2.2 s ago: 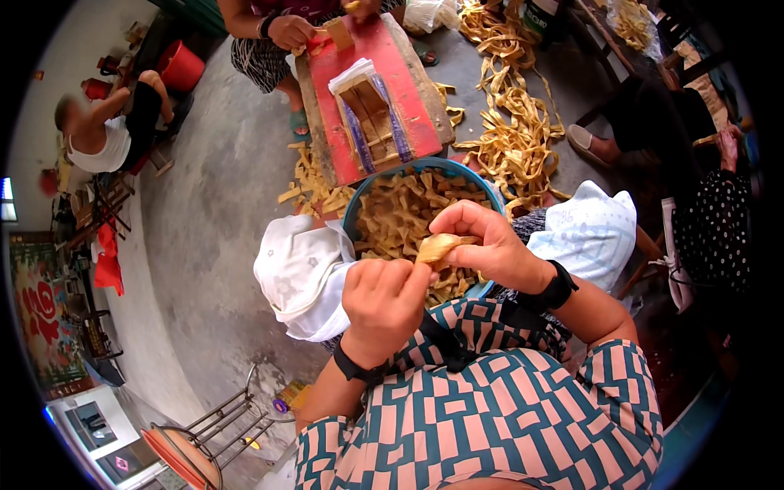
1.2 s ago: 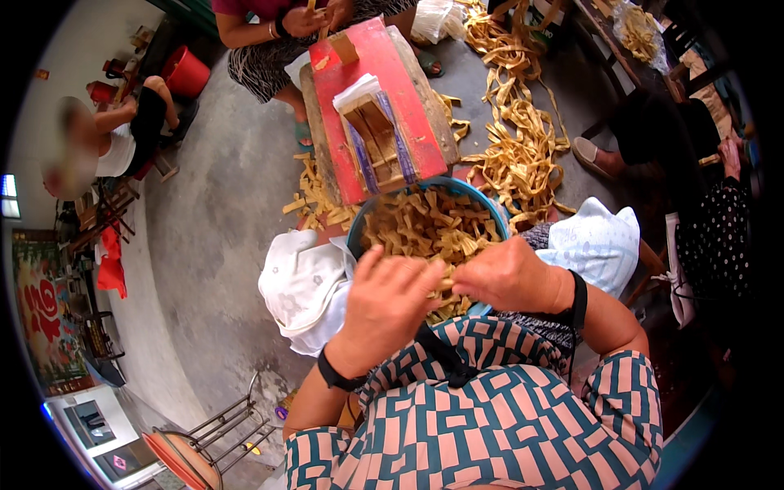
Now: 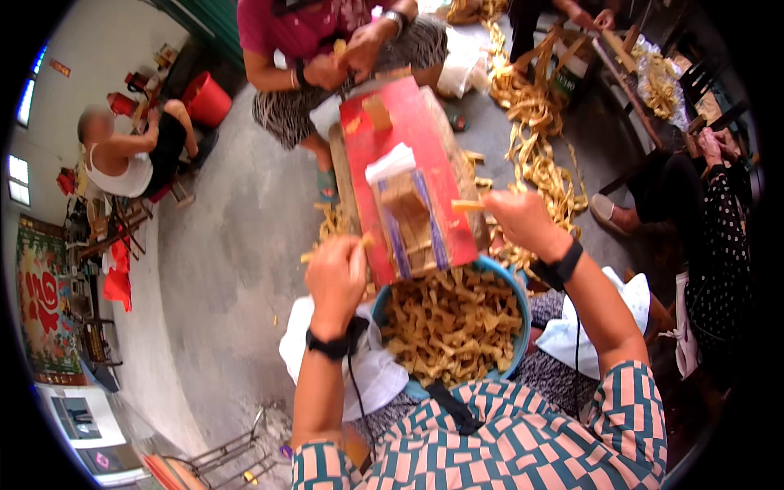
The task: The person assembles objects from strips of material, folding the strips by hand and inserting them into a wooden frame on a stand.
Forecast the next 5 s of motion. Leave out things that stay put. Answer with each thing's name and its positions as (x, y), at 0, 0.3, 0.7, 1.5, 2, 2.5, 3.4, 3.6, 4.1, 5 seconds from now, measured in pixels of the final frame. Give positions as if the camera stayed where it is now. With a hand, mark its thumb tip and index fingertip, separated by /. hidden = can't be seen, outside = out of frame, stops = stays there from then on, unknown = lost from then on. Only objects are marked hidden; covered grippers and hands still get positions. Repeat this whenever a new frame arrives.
long yellow tofu skin strip: (472, 205) (456, 324) (468, 378) (456, 370) (474, 353) (499, 376) (469, 358) (469, 355) (458, 336) (426, 231)
left hand: (359, 247)/(361, 246) (425, 327)/(432, 307) (456, 386)/(461, 389) (455, 393)/(459, 390) (470, 381)/(480, 382) (477, 394)/(483, 379) (470, 374)/(461, 367) (448, 365)/(452, 364) (400, 344)/(405, 336) (398, 253)/(399, 247)
right hand: (487, 215)/(488, 205) (483, 309)/(466, 300) (485, 366)/(470, 360) (472, 388)/(464, 389) (491, 360)/(483, 362) (504, 366)/(493, 362) (477, 362)/(461, 339) (486, 355)/(470, 333) (491, 341)/(500, 340) (460, 227)/(463, 225)

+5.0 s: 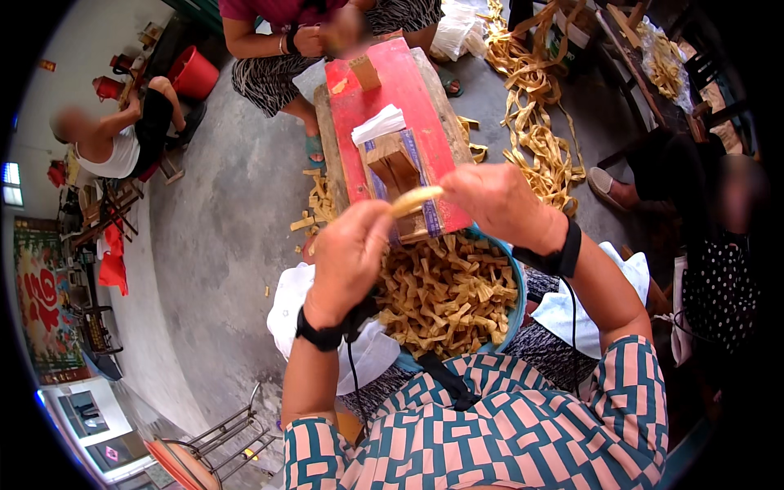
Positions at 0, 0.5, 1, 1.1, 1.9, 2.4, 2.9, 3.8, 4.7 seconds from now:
long yellow tofu skin strip: (416, 197) (458, 209) (446, 319) (431, 336) (476, 352) (491, 344) (469, 328) (489, 304) (463, 348)
left hand: (387, 220)/(388, 214) (384, 253)/(384, 242) (379, 357)/(399, 366) (362, 388)/(390, 391) (463, 376)/(462, 372) (469, 365)/(464, 358) (452, 361)/(453, 352) (309, 324)/(318, 338) (448, 360)/(443, 352)
right hand: (453, 193)/(457, 191) (478, 208)/(471, 199) (487, 272)/(479, 255) (481, 279)/(467, 262) (479, 353)/(482, 364) (505, 348)/(500, 339) (479, 323)/(475, 308) (519, 312)/(504, 279) (476, 348)/(495, 343)

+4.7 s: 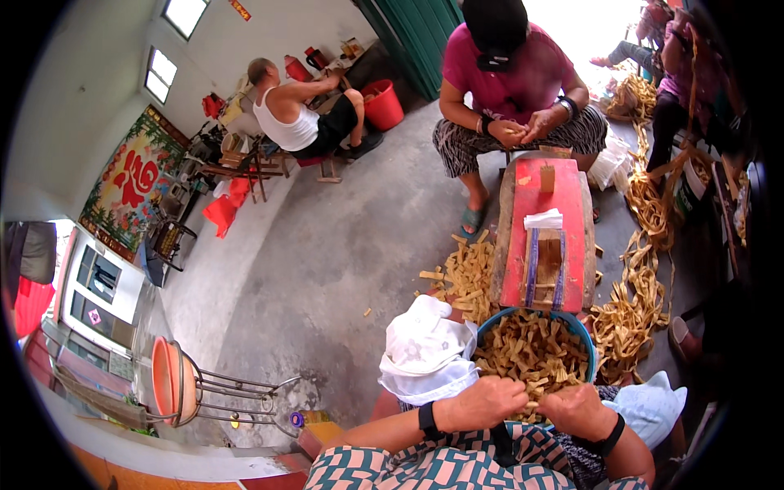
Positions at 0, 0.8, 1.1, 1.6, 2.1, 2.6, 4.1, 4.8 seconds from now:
long yellow tofu skin strip: (532, 405) (555, 270) (577, 269) (538, 354) (526, 386) (543, 388) (546, 365) (534, 386)
left hand: (516, 411)/(517, 401) (534, 269)/(533, 269) (519, 276)/(518, 273) (515, 333)/(525, 338) (512, 387)/(514, 391) (492, 382)/(496, 377) (525, 383)/(525, 368) (517, 405)/(525, 394)
right hand: (539, 412)/(555, 412) (574, 273)/(584, 281) (584, 276)/(590, 283) (564, 362)/(558, 350) (548, 379)/(550, 373) (565, 381)/(563, 375) (543, 379)/(543, 376) (524, 403)/(521, 403)

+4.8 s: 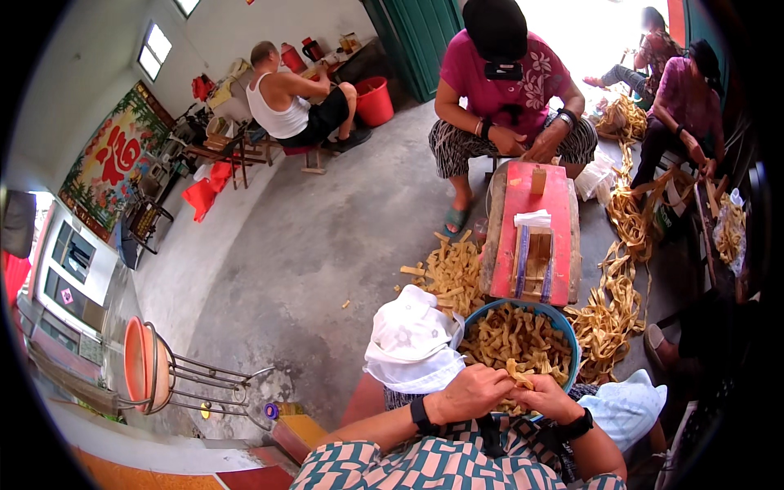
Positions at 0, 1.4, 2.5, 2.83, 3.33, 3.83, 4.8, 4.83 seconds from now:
long yellow tofu skin strip: (519, 377) (521, 383) (522, 374) (521, 364) (530, 359) (529, 368) stops
left hand: (503, 396)/(511, 384) (510, 384)/(508, 385) (491, 377)/(496, 389) (511, 395)/(516, 387) (518, 388)/(526, 381) (508, 364)/(523, 357) (506, 358)/(497, 368) (506, 358)/(497, 368)
right hand: (509, 393)/(506, 395) (527, 390)/(534, 388) (550, 365)/(548, 355) (525, 383)/(509, 388) (538, 367)/(531, 374) (532, 372)/(531, 363) (545, 376)/(539, 350) (541, 379)/(537, 358)

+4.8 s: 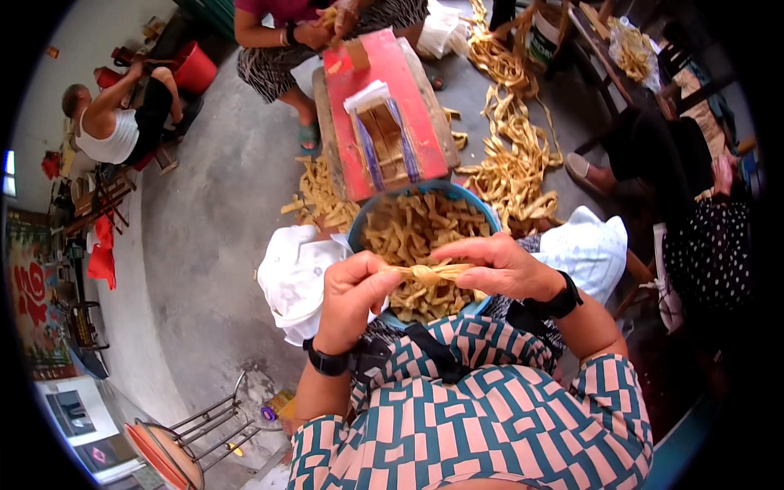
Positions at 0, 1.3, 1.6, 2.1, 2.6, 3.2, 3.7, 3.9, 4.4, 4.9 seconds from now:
long yellow tofu skin strip: (429, 273) (401, 149) (425, 129) (420, 248) (411, 281) (441, 264) (448, 275) (451, 271) (448, 282) (443, 273)
left hand: (399, 275)/(395, 290) (371, 160)/(371, 160) (355, 161)/(355, 159) (414, 248)/(425, 266) (411, 344)/(418, 321) (439, 300)/(444, 295) (424, 280)/(432, 269) (445, 299)/(450, 289) (424, 289)/(421, 298) (431, 282)/(428, 259)
right hand: (459, 278)/(441, 255) (434, 150)/(444, 148) (441, 138)/(447, 137) (437, 232)/(417, 217) (444, 297)/(430, 297) (453, 272)/(450, 280) (454, 275)/(448, 266) (453, 274)/(445, 255) (466, 275)/(452, 250) (465, 282)/(463, 276)

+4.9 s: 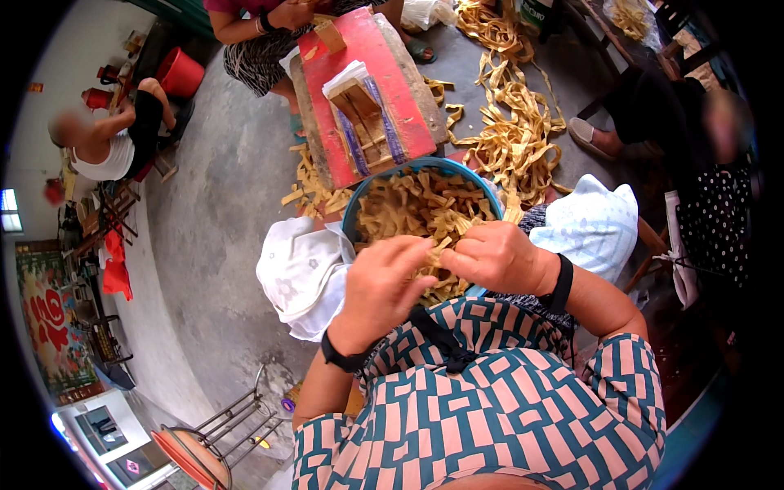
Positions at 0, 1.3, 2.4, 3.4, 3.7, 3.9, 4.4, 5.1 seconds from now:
long yellow tofu skin strip: (436, 255) (438, 283) (420, 125) (401, 299) (393, 244) (413, 252) (433, 264) (436, 258)
left hand: (424, 267)/(417, 242) (426, 290)/(427, 275) (356, 175)/(359, 168) (361, 344)/(377, 336) (404, 290)/(398, 280) (423, 285)/(425, 278) (443, 292)/(448, 285) (432, 289)/(428, 284)
right hand: (461, 262)/(458, 256) (448, 286)/(452, 278) (439, 128)/(439, 124) (436, 277)/(419, 271) (424, 268)/(401, 273) (434, 272)/(429, 286) (440, 264)/(434, 279) (430, 259)/(415, 241)

